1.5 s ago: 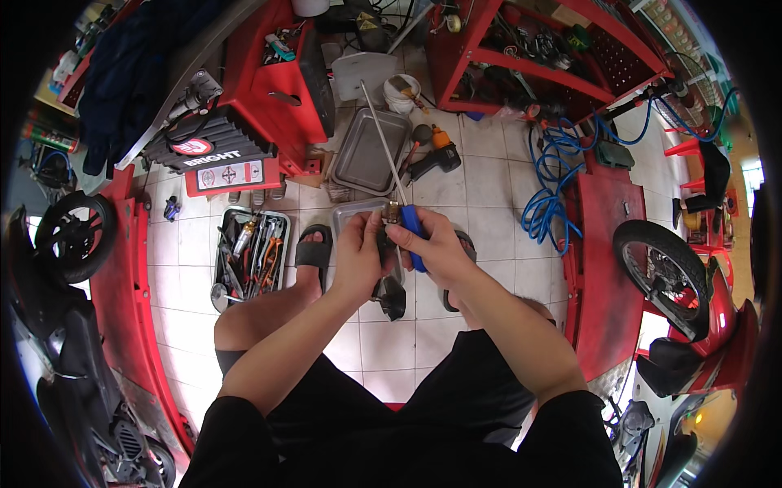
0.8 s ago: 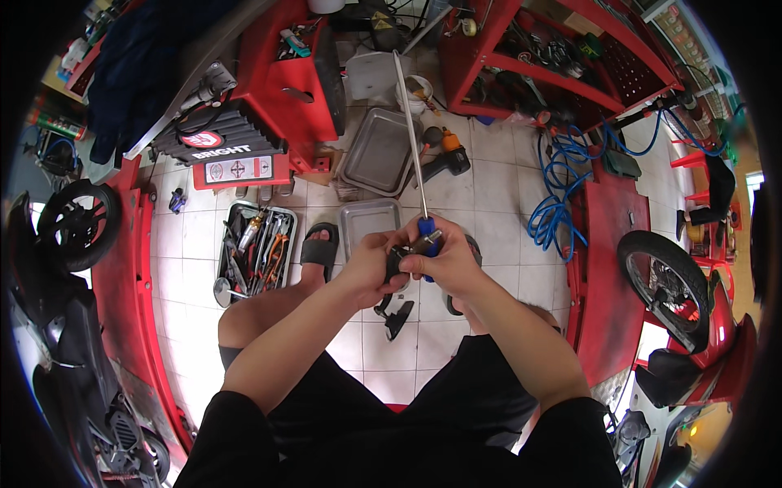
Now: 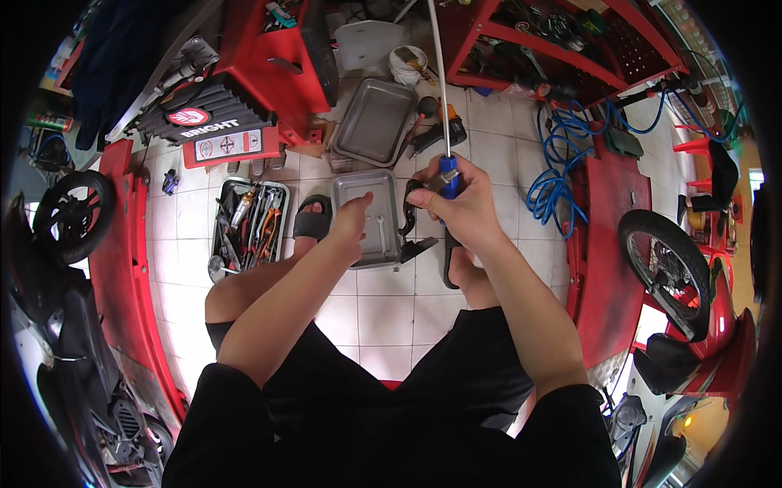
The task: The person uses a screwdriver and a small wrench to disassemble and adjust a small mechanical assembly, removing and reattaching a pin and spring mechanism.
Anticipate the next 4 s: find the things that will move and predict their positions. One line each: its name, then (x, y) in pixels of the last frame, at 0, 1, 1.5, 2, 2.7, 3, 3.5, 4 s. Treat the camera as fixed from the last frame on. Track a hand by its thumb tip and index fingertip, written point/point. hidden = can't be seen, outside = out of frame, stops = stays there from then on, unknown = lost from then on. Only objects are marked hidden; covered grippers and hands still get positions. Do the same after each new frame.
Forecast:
long blue-handled screwdriver: (445, 122) (430, 134) (428, 137) (422, 130) (476, 116) (434, 124) (363, 156) (383, 142)
black motorcycle mirror with stem: (413, 244) (367, 283) (373, 293) (380, 287) (326, 248) (323, 244) (347, 258) (372, 252)
metal threaded mounting bolt: (445, 178) (413, 190) (418, 194) (412, 196) (364, 224) stops
small black pivot mount: (417, 188) (392, 206) (397, 210) (397, 210) (301, 165) (290, 163) (335, 177) hidden
left hand: (366, 192)/(366, 202) (385, 177)/(405, 200) (388, 182)/(402, 207) (391, 185)/(404, 195) (288, 142)/(313, 145) (275, 146)/(297, 146) (327, 159)/(337, 167) (363, 162)/(373, 165)
right hand: (408, 194)/(427, 179) (415, 173)/(416, 180) (421, 173)/(418, 181) (413, 184)/(419, 179) (466, 139)/(454, 155) (432, 151)/(429, 169) (382, 199)/(388, 186) (377, 200)/(392, 185)

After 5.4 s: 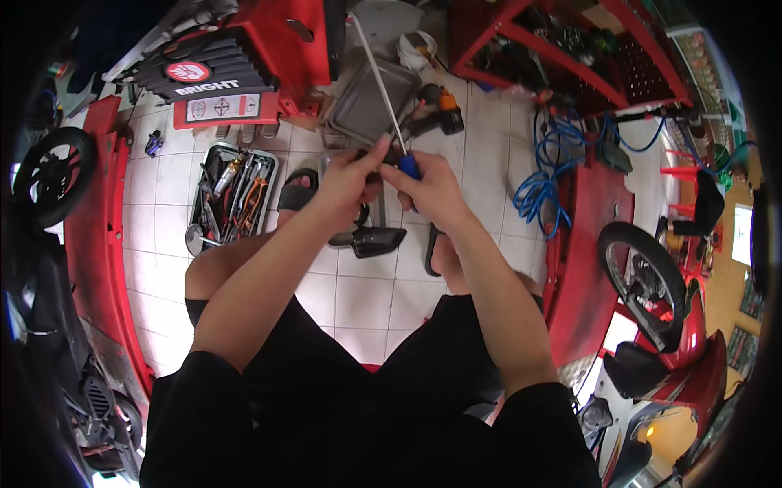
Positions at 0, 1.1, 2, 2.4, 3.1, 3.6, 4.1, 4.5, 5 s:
long blue-handled screwdriver: (392, 117) (374, 158) (345, 155) (319, 159) hidden hidden hidden (370, 110) (388, 105)
black motorcycle mirror with stem: (373, 239) (308, 161) (303, 187) (298, 174) (292, 183) (286, 188) (269, 211) (285, 202) (305, 191)
left hand: (383, 137)/(384, 158) (324, 150)/(313, 160) (313, 172)/(308, 175) (310, 164)/(306, 162) (305, 174)/(299, 173) (297, 186)/(297, 172) (293, 159)/(280, 176) (326, 117)/(310, 128) (325, 86)/(333, 84)
right hand: (384, 164)/(395, 175) (365, 187)/(377, 192) (350, 155)/(351, 153) (340, 149)/(340, 151) (348, 155)/(346, 155) (343, 160)/(342, 157) (342, 180)/(343, 179) (371, 147)/(374, 148) (367, 152)/(367, 149)

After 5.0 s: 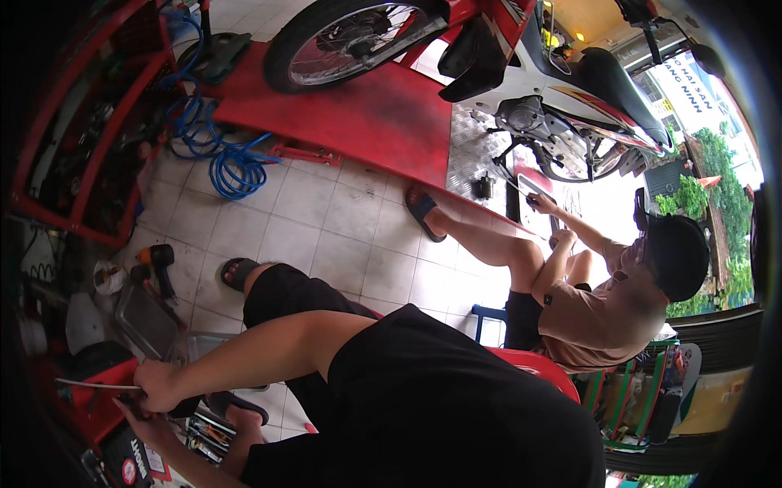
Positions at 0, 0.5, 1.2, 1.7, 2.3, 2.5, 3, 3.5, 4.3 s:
long blue-handled screwdriver: (120, 387) (131, 408) (129, 421) (115, 415) (119, 372) (128, 379) (101, 312) (99, 316) (110, 338)
black motorcycle mirror with stem: (183, 435) (175, 420) (165, 429) (149, 429) (164, 389) (167, 401) (138, 350) (132, 350) (148, 368)
small black pivot mount: hidden hidden hidden hidden (131, 391) (130, 420) (121, 403) (249, 370) hidden
left hand: (122, 402)/(123, 388) (123, 426)/(125, 410) (118, 432)/(122, 427) (111, 411)/(114, 403) (118, 399)/(122, 384) (121, 433)/(120, 417) (114, 422)/(112, 404) (241, 368)/(244, 368) (140, 378)/(151, 359)
right hand: (148, 406)/(148, 399) (153, 427)/(143, 415) (152, 434)/(161, 419) (138, 413)/(142, 405) (136, 385)/(142, 378) (147, 394)/(156, 386) (110, 336)/(123, 345) (103, 333)/(121, 349) (123, 358)/(135, 361)

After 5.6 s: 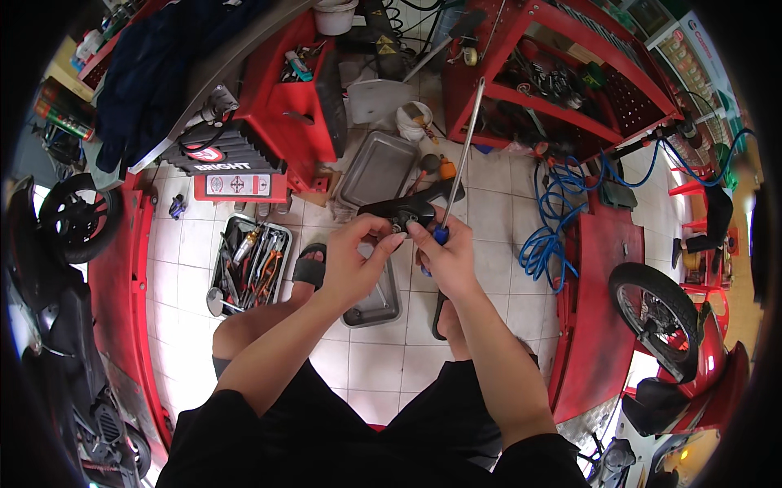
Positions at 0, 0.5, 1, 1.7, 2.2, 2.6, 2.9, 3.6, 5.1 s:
long blue-handled screwdriver: (456, 183) (441, 186) (404, 204) (411, 232) (408, 237) (408, 236) (405, 244) (403, 230) (424, 235)
black motorcycle mirror with stem: (401, 211) (385, 250) (333, 210) (314, 194) (319, 203) (310, 193) (305, 181) (302, 188) (319, 192)
left hand: (399, 239)/(387, 232) (393, 252)/(401, 231) (326, 186)/(346, 191) (310, 177)/(326, 187) (323, 196)/(323, 208) (310, 182)/(315, 192) (310, 182)/(314, 191) (304, 176)/(313, 182) (321, 192)/(316, 192)
right hand: (410, 228)/(413, 209) (409, 235)/(404, 215) (450, 259)/(441, 217) (462, 272)/(449, 246) (461, 275)/(443, 251) (474, 261)/(465, 238) (454, 263)/(432, 253) (485, 228)/(453, 243) (466, 261)/(472, 230)

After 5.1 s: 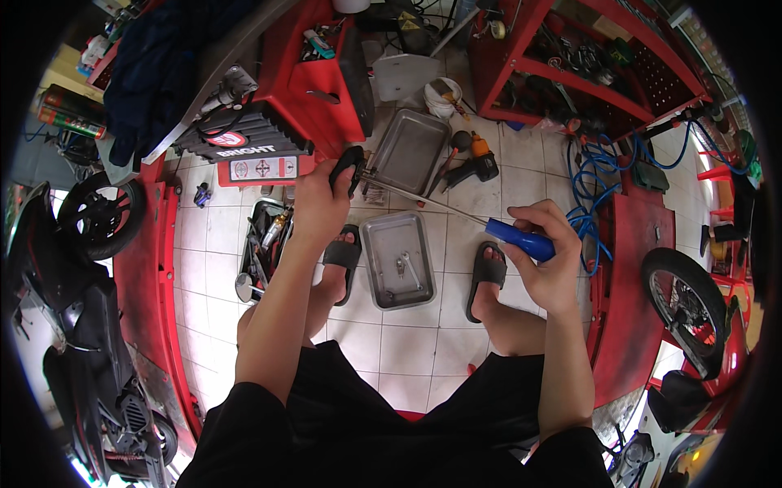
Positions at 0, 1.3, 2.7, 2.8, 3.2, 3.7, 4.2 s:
long blue-handled screwdriver: (462, 213) (468, 201) (448, 202) (448, 201) (444, 214) (450, 237) (461, 246)
black motorcycle mirror with stem: (348, 171) (337, 154) (318, 143) (317, 143) (330, 148) (355, 173) (377, 202)
left hand: (349, 171)/(345, 171) (344, 168)/(335, 155) (331, 155)/(317, 140) (329, 155)/(318, 141) (334, 148)/(332, 148) (350, 159)/(352, 159) (377, 175)/(375, 184)
right hand: (506, 242)/(513, 209) (523, 230)/(528, 217) (506, 253)/(507, 225) (510, 248)/(512, 223) (509, 264)/(513, 246) (493, 291)/(502, 291) (500, 292)/(518, 300)

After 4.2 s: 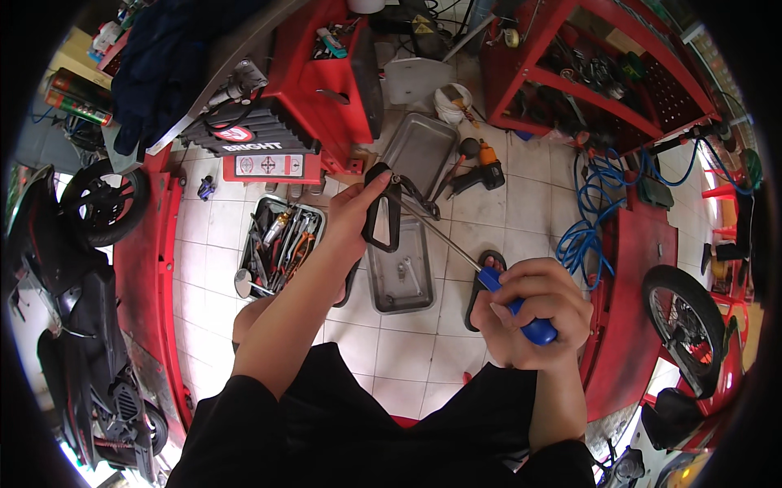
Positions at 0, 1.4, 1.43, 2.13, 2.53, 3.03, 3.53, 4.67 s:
long blue-handled screwdriver: (467, 256) (485, 240) (484, 241) (481, 240) (485, 239) (497, 212) (504, 221) (513, 211)
black motorcycle mirror with stem: (382, 206) (365, 196) (364, 197) (365, 196) (369, 197) (370, 197) (424, 221) (425, 207)
left hand: (384, 178)/(381, 187) (375, 176)/(370, 182) (374, 175)/(369, 182) (375, 176)/(370, 180) (377, 180)/(372, 174) (370, 169)/(369, 169) (419, 199)/(413, 207) (439, 214)/(427, 216)
right hand: (503, 304)/(521, 314) (532, 266)/(546, 241) (530, 268)/(544, 241) (526, 272)/(534, 240) (529, 279)/(535, 247) (554, 248)/(557, 230) (450, 236)/(453, 223) (447, 224)/(448, 223)

